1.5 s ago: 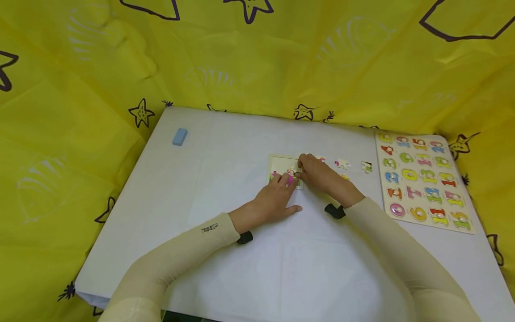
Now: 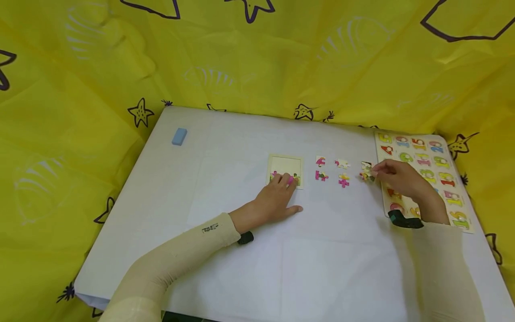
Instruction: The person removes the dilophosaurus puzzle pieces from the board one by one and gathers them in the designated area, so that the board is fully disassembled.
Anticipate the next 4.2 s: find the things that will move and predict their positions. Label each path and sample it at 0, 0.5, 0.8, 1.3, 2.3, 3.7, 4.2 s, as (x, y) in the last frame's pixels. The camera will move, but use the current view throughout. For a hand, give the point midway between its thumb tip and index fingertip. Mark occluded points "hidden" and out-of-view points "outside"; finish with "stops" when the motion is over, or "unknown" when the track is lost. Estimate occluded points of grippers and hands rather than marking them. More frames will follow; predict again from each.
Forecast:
pink and green corner jigsaw piece: (274, 176) (274, 176) (274, 176) (274, 176) (274, 176) (277, 171) (322, 176)
right hand: (376, 171) (377, 182) (376, 182) (367, 176) (283, 173) (282, 167) (327, 173)

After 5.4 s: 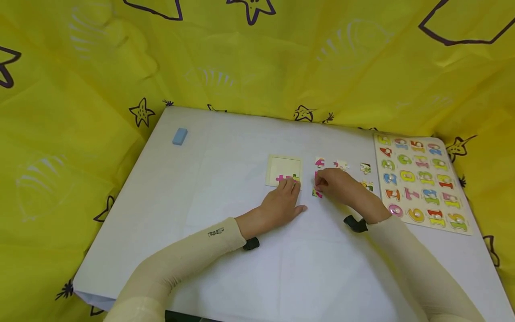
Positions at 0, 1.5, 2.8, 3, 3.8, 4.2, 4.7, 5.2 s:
mostly pink jigsaw piece: (282, 179) (282, 179) (283, 174) (294, 167) (343, 198) stops
right hand: (321, 187) (287, 179) (287, 175) (299, 169) (347, 198) (341, 198) (342, 200) (304, 180)

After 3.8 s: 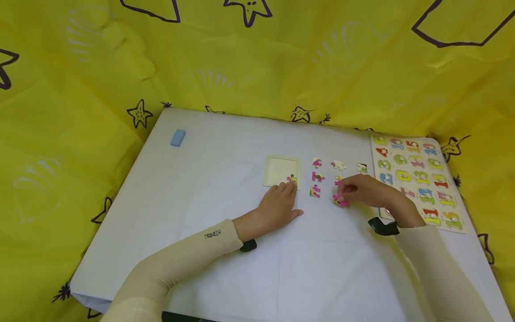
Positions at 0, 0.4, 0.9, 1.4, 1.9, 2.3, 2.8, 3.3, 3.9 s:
green corner jigsaw piece with pink tab: (292, 179) (292, 179) (292, 179) (292, 179) (294, 179) (293, 180) (294, 180) (331, 183) (364, 203)
left hand: (303, 199) (302, 199) (300, 198) (300, 197) (299, 198) (290, 199) stops
right hand: (344, 197) (339, 198) (339, 199) (302, 180) (298, 180) (298, 179) (301, 178) (341, 184) (370, 199)

